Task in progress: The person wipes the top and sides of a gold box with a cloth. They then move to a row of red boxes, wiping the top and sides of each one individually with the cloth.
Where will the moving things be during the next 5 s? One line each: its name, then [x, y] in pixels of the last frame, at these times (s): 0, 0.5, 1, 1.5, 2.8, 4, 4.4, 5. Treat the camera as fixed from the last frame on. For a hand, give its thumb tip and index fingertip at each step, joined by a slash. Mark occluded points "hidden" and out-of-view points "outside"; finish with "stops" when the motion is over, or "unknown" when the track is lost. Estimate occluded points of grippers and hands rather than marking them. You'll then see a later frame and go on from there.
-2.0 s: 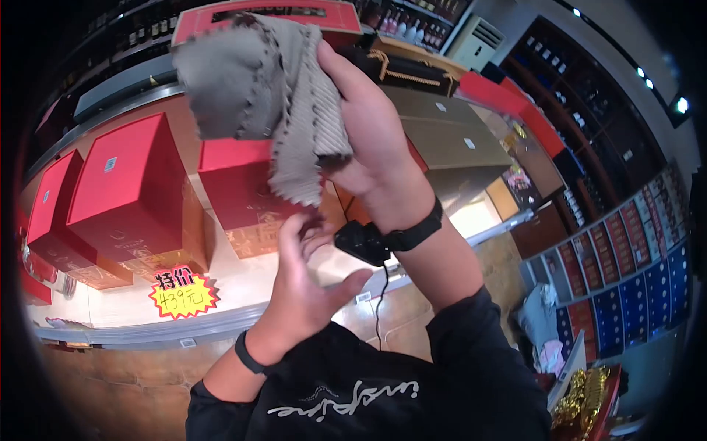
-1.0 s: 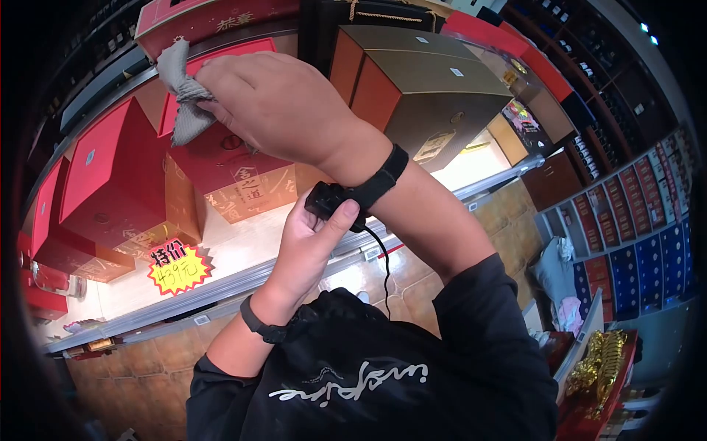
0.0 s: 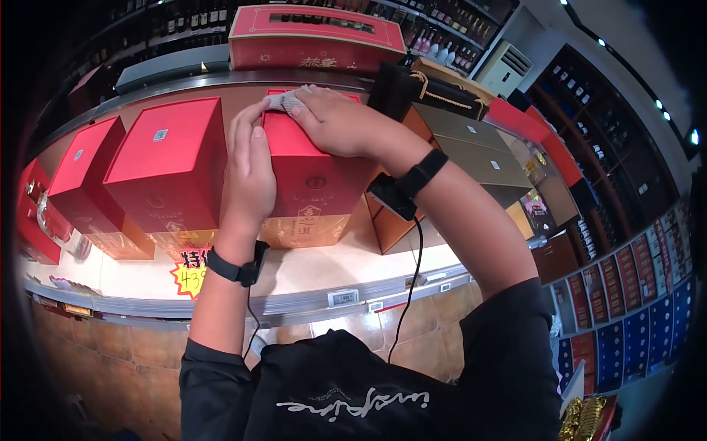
grey cleaning cloth: [285, 101] [278, 101] [259, 113] [318, 95] [348, 193] [340, 205] [392, 120] [343, 177]
left hand: [258, 126]/[264, 102] [262, 132]/[253, 98] [260, 133]/[246, 97] [265, 137]/[280, 124] [336, 130]/[343, 121] [354, 134]/[345, 121] [352, 134]/[347, 118] [360, 137]/[353, 122]
right hand: [290, 111]/[294, 92] [292, 114]/[285, 91] [278, 128]/[269, 104] [334, 110]/[329, 94] [345, 215]/[342, 207] [344, 217]/[332, 213] [388, 150]/[378, 125] [348, 181]/[328, 183]

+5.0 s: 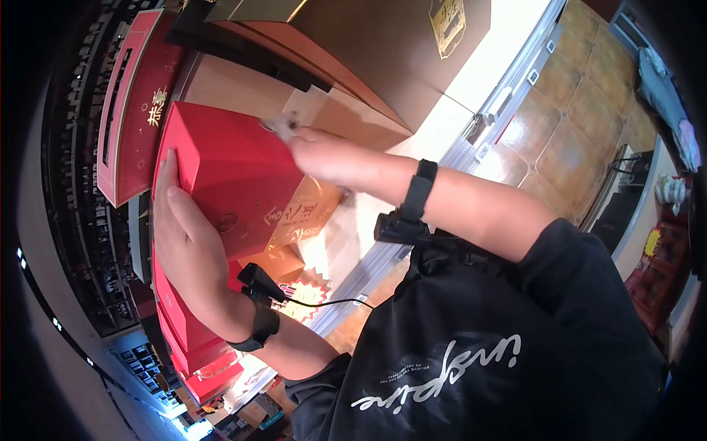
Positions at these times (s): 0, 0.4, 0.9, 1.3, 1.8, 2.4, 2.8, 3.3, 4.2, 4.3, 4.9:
grey cleaning cloth: [282, 127] [209, 96] [304, 147] [151, 211] [179, 304] [156, 302] [156, 258] [145, 220] [162, 239] [174, 242] [244, 233]
left hand: [168, 185]/[173, 154] [168, 189]/[172, 159] [165, 198]/[158, 177] [205, 289]/[159, 279] [230, 338]/[217, 300] [185, 313]/[158, 305] [182, 279]/[174, 254] [156, 242]/[158, 209] [165, 256]/[172, 216] [181, 244]/[189, 207] [248, 218]/[260, 201]
right hand: [284, 130]/[284, 142] [210, 106]/[208, 120] [269, 130]/[261, 142] [159, 214]/[154, 187] [195, 312]/[171, 300] [154, 229]/[138, 189] [168, 220]/[156, 180] [164, 222]/[154, 180] [167, 211]/[159, 177] [168, 208]/[157, 177] [159, 216]/[168, 172]

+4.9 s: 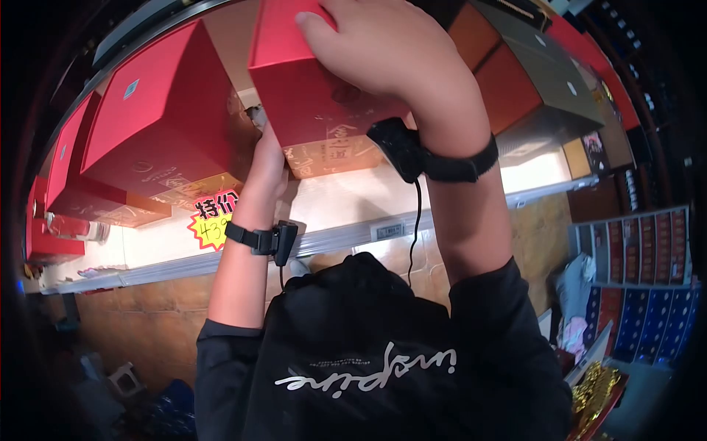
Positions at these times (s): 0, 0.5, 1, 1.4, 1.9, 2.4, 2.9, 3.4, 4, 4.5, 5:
grey cleaning cloth: [257, 117] [229, 111] [301, 147] [332, 189] [428, 183] [414, 168] [430, 185] [392, 191] [324, 224] [174, 314] [189, 283]
yellow starburst price sign: [213, 218] [213, 218] [213, 218] [213, 218] [213, 218] [213, 218] [213, 218] [213, 218] [213, 218] [213, 218] [227, 223]
left hand: [283, 110]/[298, 109] [236, 128]/[252, 119] [320, 177]/[311, 150] [347, 216]/[328, 197] [434, 212]/[422, 189] [427, 191]/[410, 173] [442, 217]/[426, 194] [407, 217]/[385, 199] [317, 241]/[303, 224] [139, 272]/[161, 264] [189, 261]/[168, 219]
right hand: [324, 12]/[347, 5] [355, 58]/[358, 58] [444, 189]/[430, 160] [455, 241]/[446, 235] [475, 251]/[470, 246] [459, 251]/[453, 247] [453, 252]/[447, 245] [466, 246]/[460, 235] [417, 273]/[406, 265] [379, 249]/[367, 238] [251, 218]/[265, 197]

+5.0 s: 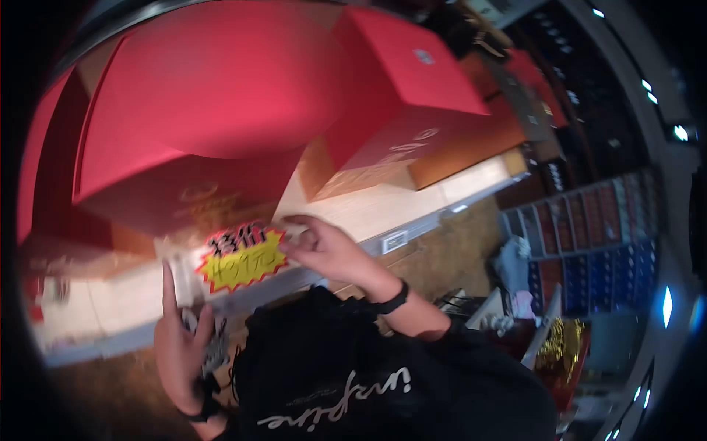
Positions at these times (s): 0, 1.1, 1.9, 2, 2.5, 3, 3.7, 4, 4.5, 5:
grey cleaning cloth: [212, 340] [237, 364] [534, 218] [661, 207] [72, 90] [79, 94] [60, 90] [87, 103] [108, 37] [137, 54]
yellow starburst price sign: [243, 258] [353, 197] stops
left hand: [204, 313]/[162, 265] [217, 331]/[217, 292] [160, 340]/[159, 335] [132, 340]/[131, 324] [96, 255]/[48, 191] [112, 154]/[105, 94] [98, 163]/[96, 88] [108, 157]/[96, 93] [101, 160]/[90, 89] [92, 160]/[93, 86]
right hand: [284, 249]/[287, 223] [300, 310]/[281, 287] [563, 263]/[564, 179] [647, 242]/[655, 131] unknown

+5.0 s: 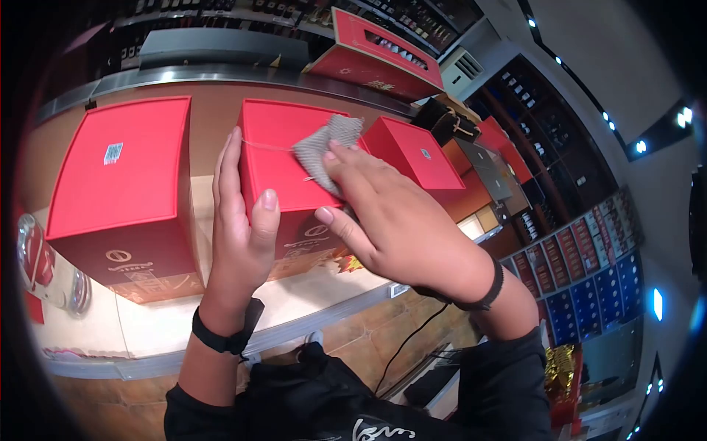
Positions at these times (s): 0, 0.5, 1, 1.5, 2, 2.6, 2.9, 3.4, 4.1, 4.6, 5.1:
grey cleaning cloth: [326, 146] [337, 114] [367, 181] [334, 231] [372, 221] [325, 235] [385, 206] [324, 189] [315, 178] [385, 173] [394, 221]
left hand: [266, 191]/[239, 135] [272, 188]/[278, 131] [381, 188]/[368, 154] [387, 173]/[363, 142] [374, 163]/[348, 139] [390, 175]/[362, 144] [368, 168]/[345, 141] [387, 170]/[357, 141] [391, 170]/[359, 137] [375, 157]/[349, 135] [372, 158]/[346, 141]
right hand: [325, 218]/[340, 157] [335, 140]/[333, 114] [367, 199]/[367, 173] [338, 241]/[330, 231] [365, 250]/[361, 225] [328, 242]/[312, 232] [391, 223]/[374, 200] [330, 202]/[320, 182] [327, 171]/[305, 161] [383, 201]/[364, 171] [381, 243]/[393, 218]

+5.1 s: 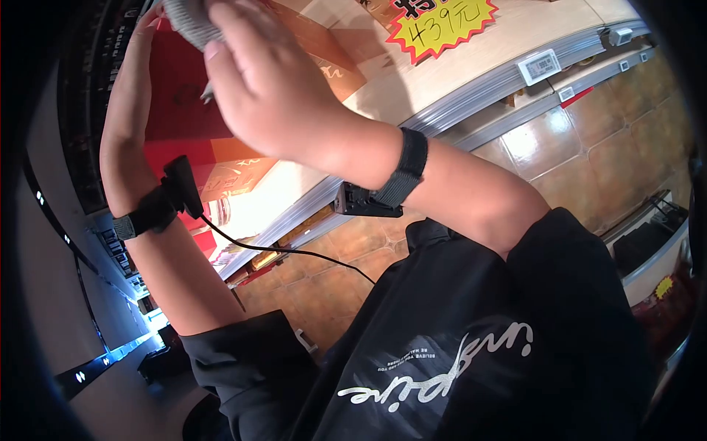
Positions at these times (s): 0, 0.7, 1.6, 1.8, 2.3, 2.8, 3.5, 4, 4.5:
grey cleaning cloth: [194, 22] [241, 55] [324, 102] [325, 103] [327, 99] [340, 94] [138, 172] [198, 160] [303, 112]
left hand: [142, 25]/[168, 9] [138, 30]/[168, 6] [145, 24]/[171, 1] [143, 25]/[167, 9] [137, 25]/[164, 15] [129, 67]/[148, 38] [105, 67]/[155, 28] [100, 72]/[151, 32] [113, 68]/[159, 27]
right hand: [210, 55]/[215, 5] [216, 106]/[191, 75] [347, 104]/[341, 90] [355, 108]/[349, 96] [358, 113]/[352, 96] [349, 120]/[345, 105] [170, 166]/[156, 159] [163, 132]/[159, 125] [318, 125]/[316, 107]

